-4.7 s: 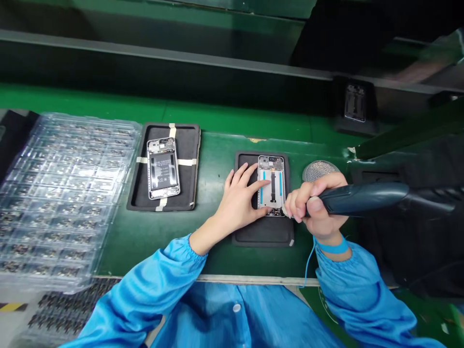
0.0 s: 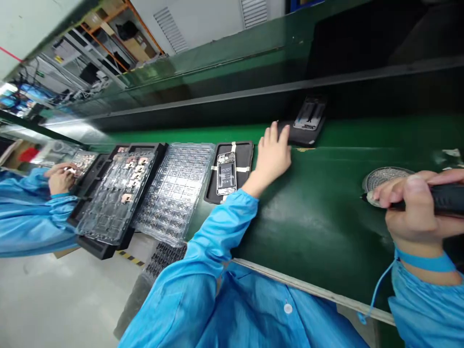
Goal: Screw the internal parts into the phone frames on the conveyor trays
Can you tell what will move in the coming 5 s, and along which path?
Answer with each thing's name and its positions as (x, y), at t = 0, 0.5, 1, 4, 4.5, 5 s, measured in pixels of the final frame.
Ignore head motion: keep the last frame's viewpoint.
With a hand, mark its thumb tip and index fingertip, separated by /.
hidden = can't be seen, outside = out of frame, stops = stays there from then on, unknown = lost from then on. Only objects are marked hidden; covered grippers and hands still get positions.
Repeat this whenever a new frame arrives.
black foam tray with silver phone frame: (304, 120) (290, 155) stops
taped black foam tray with phone frame: (230, 172) (236, 177) (283, 187) (296, 175) stops
dark electric screwdriver: hidden hidden (399, 205) hidden hidden (328, 206)
left hand: (283, 155)/(288, 132) (244, 180)/(248, 166) (292, 189)/(299, 173) (306, 216)/(325, 183) stops

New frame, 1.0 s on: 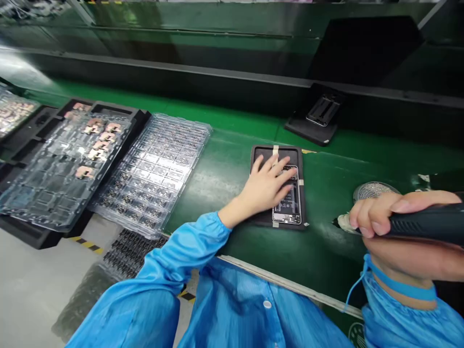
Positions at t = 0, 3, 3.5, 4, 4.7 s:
taped black foam tray with phone frame: (277, 187) (289, 178) stops
dark electric screwdriver: (420, 225) hidden hidden (342, 216) (339, 222)
left hand: (287, 191)/(295, 175) (295, 218)/(319, 189) stops

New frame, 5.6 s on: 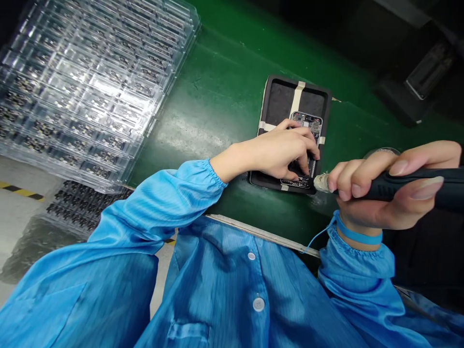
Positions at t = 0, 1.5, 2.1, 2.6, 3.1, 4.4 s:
taped black foam tray with phone frame: (291, 135) (289, 138) (288, 136) (288, 136) (294, 145) (296, 147)
dark electric screwdriver: (406, 187) hidden hidden outside outside outside
left hand: (293, 177)/(302, 181) (293, 181)/(289, 181) (203, 242)/(195, 254) (221, 213)/(212, 224) (296, 162)/(317, 149) (294, 178)/(315, 153)

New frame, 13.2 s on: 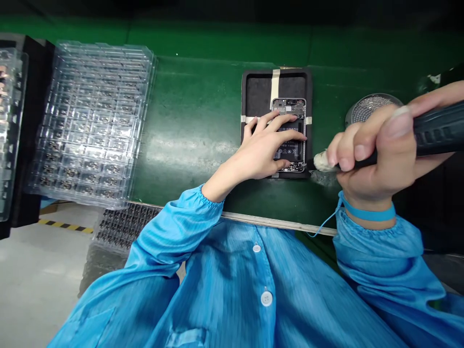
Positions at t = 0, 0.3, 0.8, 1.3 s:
dark electric screwdriver: (413, 137) (389, 137) (364, 135) (360, 131)
right hand: (399, 111)/(401, 124) (365, 129)/(363, 137) (302, 149)/(330, 132) (288, 142)/(327, 125)

